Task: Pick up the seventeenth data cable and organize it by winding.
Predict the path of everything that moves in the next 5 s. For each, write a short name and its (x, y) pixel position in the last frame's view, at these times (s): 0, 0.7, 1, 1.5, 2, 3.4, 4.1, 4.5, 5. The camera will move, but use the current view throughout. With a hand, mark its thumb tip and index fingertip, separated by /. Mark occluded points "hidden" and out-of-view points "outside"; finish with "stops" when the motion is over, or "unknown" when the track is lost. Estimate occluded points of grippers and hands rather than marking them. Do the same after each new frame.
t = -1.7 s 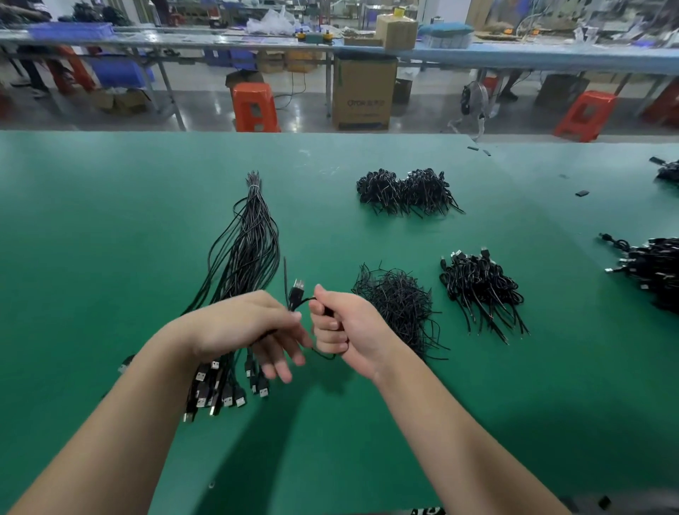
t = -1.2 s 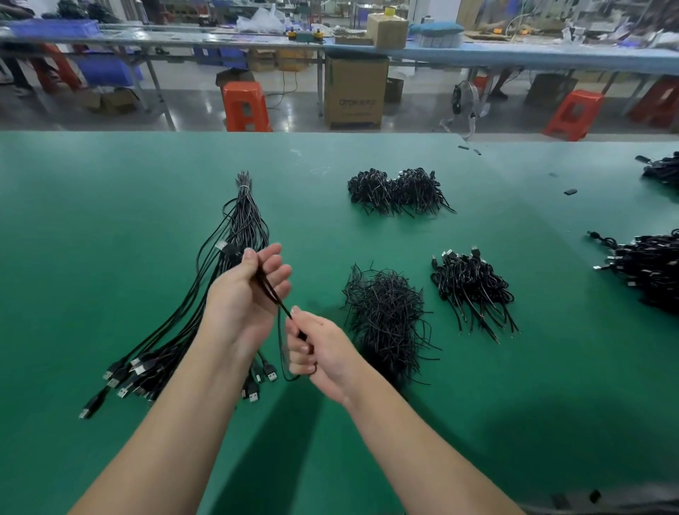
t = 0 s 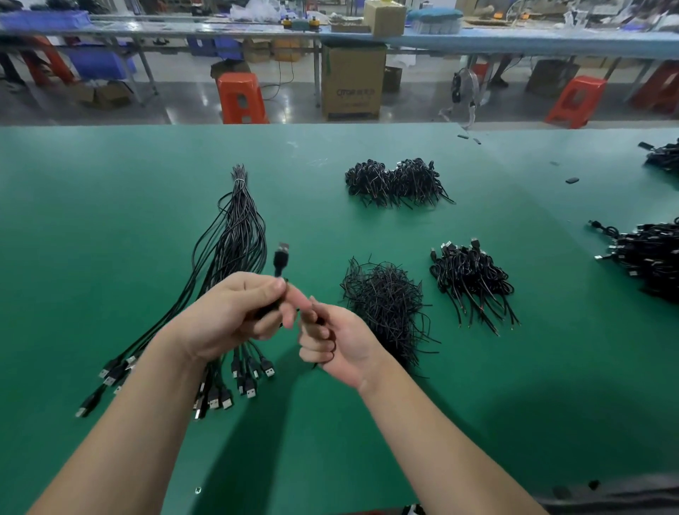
black USB data cable: (276, 299) (267, 283) (272, 283) (291, 301) (301, 317) (306, 285) (387, 268) (383, 275) (364, 279)
black twist tie: hidden hidden hidden hidden hidden hidden hidden (347, 308) (327, 298)
left hand: (287, 281)/(307, 303) (259, 258)/(282, 259) (268, 257)/(293, 263) (292, 266)/(314, 284) (316, 288)/(327, 319) (324, 287)/(319, 298) (341, 302)/(339, 309) (341, 309)/(343, 312) (319, 305)/(322, 306)
right hand: (306, 300)/(310, 319) (288, 299)/(290, 324) (295, 314)/(292, 337) (279, 321)/(299, 311) (289, 339)/(315, 324) (322, 301)/(310, 311) (393, 275)/(387, 296) (391, 280)/(387, 301) (369, 285)/(372, 309)

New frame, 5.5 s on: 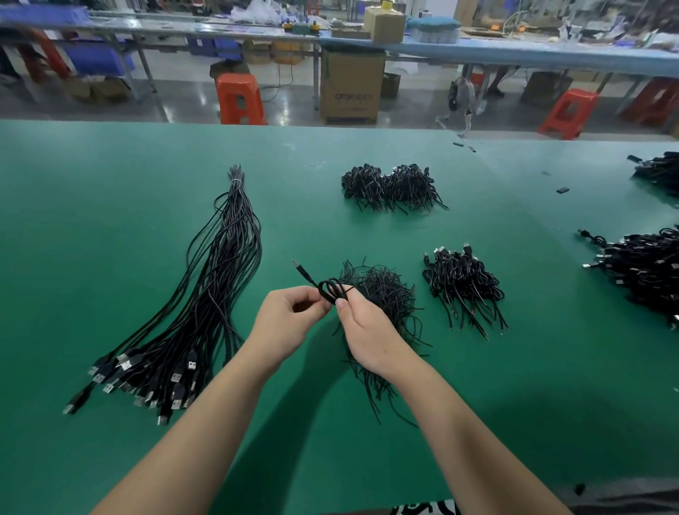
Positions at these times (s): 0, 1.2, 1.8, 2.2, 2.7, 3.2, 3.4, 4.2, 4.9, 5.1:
black USB data cable: (332, 291) (318, 317) (318, 319) (316, 314) (317, 312) (316, 313) (317, 316) (326, 286) (325, 297) (319, 292)
black twist tie: (325, 301) (319, 309) (321, 307) (319, 306) (317, 307) (316, 304) (317, 308) (313, 286) (308, 287) (304, 289)
left hand: (328, 301)/(330, 309) (314, 307)/(317, 315) (316, 309)/(315, 309) (314, 297)/(309, 306) (315, 298)/(316, 308) (314, 298)/(315, 303) (310, 308)/(314, 314) (318, 298)/(317, 300) (306, 294)/(306, 298) (305, 298)/(304, 304)
right hand: (337, 297)/(326, 303) (314, 324)/(333, 343) (313, 322)/(326, 335) (315, 316)/(327, 326) (326, 330)/(336, 331) (335, 334)/(333, 328) (346, 358)/(339, 342) (326, 291)/(314, 285) (323, 301)/(310, 290) (317, 308)/(309, 292)

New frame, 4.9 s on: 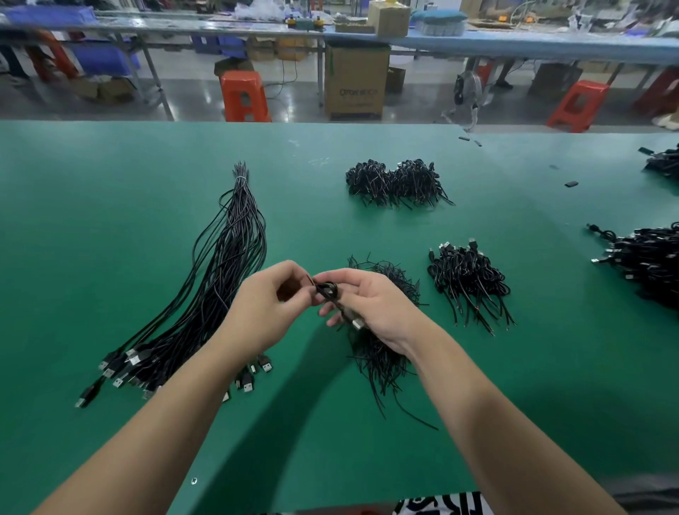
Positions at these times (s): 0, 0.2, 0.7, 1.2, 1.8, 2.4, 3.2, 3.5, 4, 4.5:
black USB data cable: (329, 292) (323, 287) (325, 303) (322, 286) (333, 310) (321, 292) (323, 303) (326, 305) (415, 264) (469, 257)
black twist tie: (312, 282) (308, 285) (316, 288) (306, 290) (321, 298) (316, 292) (320, 298) (323, 304) (415, 266) hidden
left hand: (310, 289)/(310, 293) (309, 293)/(308, 299) (305, 297)/(307, 299) (307, 295)/(301, 301) (314, 302)/(314, 307) (309, 293)/(308, 299) (307, 296)/(308, 298) (318, 299)/(295, 292) (286, 316)/(278, 297) (285, 322)/(278, 304)
right hand: (327, 296)/(315, 286) (321, 303)/(313, 287) (315, 285)/(316, 289) (314, 300)/(305, 282) (321, 287)/(320, 279) (321, 291)/(316, 295) (323, 294)/(317, 323) (323, 302)/(313, 313) (406, 261)/(412, 265) (463, 252)/(490, 257)

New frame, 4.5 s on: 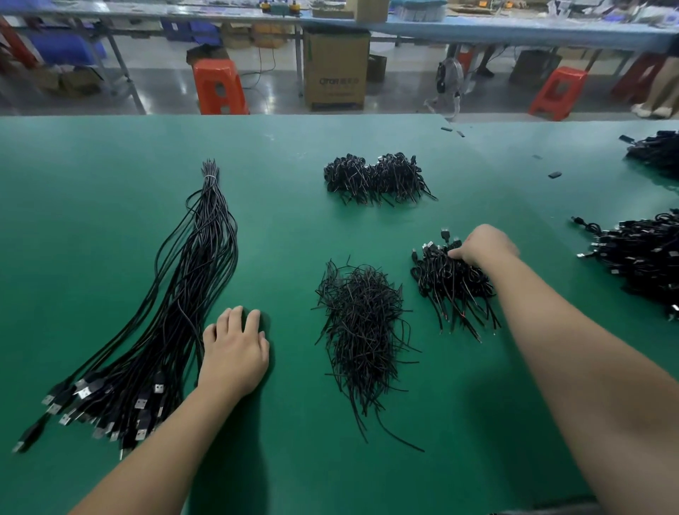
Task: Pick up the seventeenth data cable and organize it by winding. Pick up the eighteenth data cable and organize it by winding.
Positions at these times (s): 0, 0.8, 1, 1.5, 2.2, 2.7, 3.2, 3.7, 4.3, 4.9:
black USB data cable: (453, 260) (447, 274) stops
black USB data cable: hidden hidden hidden (204, 317) (202, 318) (220, 302) (261, 346) (264, 317) (296, 354) (293, 421)
left hand: (259, 336)/(251, 316) (259, 332)/(253, 312) (253, 332)/(251, 313) (208, 315)/(216, 306) (199, 321)/(196, 320) (249, 330)/(235, 357) (249, 316)/(262, 310) (243, 314)/(246, 306) (261, 376)/(261, 352) (259, 255)/(288, 264)
right hand: (447, 253)/(475, 258) (328, 251)/(327, 254) (273, 310)/(270, 314) (267, 349)/(267, 340) (266, 351)/(263, 342) (261, 359)/(257, 317) (263, 350)/(258, 379) (297, 269)/(276, 336) (316, 226)/(289, 225) (271, 295)/(259, 318)

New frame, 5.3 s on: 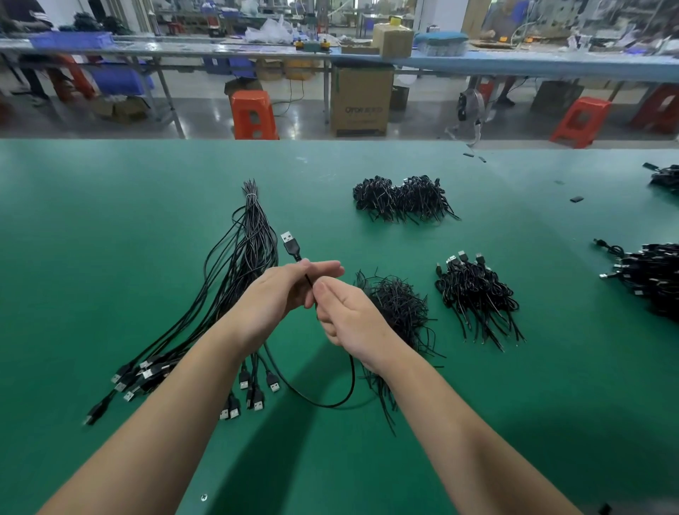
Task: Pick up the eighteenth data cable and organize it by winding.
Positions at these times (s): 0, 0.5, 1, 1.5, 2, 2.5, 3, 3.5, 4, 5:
black USB data cable: (339, 401) (290, 303) (344, 364) (318, 326) (316, 299) (286, 295) (310, 313) (271, 271) (311, 309) (293, 271)
left hand: (306, 260)/(341, 266) (234, 221)/(269, 212) (274, 243)/(311, 251) (263, 224)/(307, 224) (299, 312)/(304, 342) (249, 234)/(274, 231) (306, 316)/(305, 344) (246, 237)/(279, 233) (312, 316)/(321, 342) (289, 244)/(311, 249)
right hand: (316, 281)/(309, 309) (307, 316)/(316, 342) (306, 299)/(289, 324) (302, 296)/(308, 319) (318, 282)/(327, 302) (297, 304)/(304, 324) (314, 294)/(320, 311) (309, 302)/(315, 324) (323, 289)/(329, 308) (322, 300)/(309, 309)

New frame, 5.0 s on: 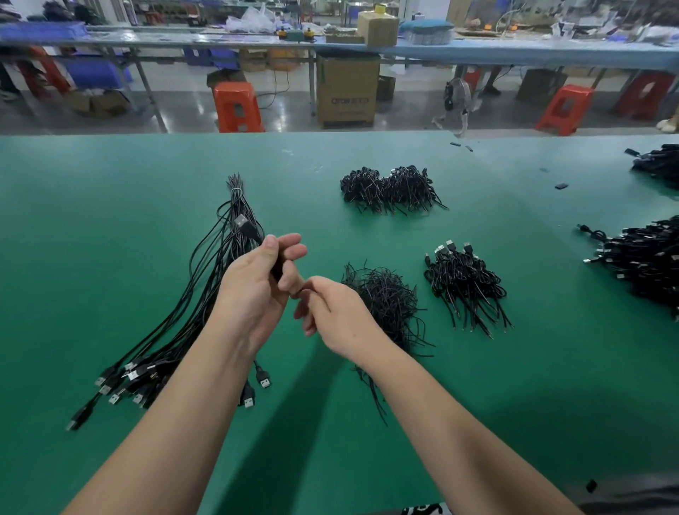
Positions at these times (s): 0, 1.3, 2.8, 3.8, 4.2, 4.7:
black USB data cable: (278, 265) (315, 268) (366, 279) (340, 286) (336, 292) (340, 293)
black twist tie: hidden hidden (352, 364) (327, 294) (330, 303) (344, 299)
left hand: (273, 238)/(296, 242) (310, 254)/(301, 288) (354, 365)/(349, 363) (320, 299)/(327, 294) (325, 301)/(334, 306) (324, 302)/(334, 305)
right hand: (309, 294)/(295, 303) (314, 288)/(323, 280) (371, 282)/(371, 305) (344, 291)/(346, 315) (343, 295)/(341, 315) (343, 298)/(348, 315)

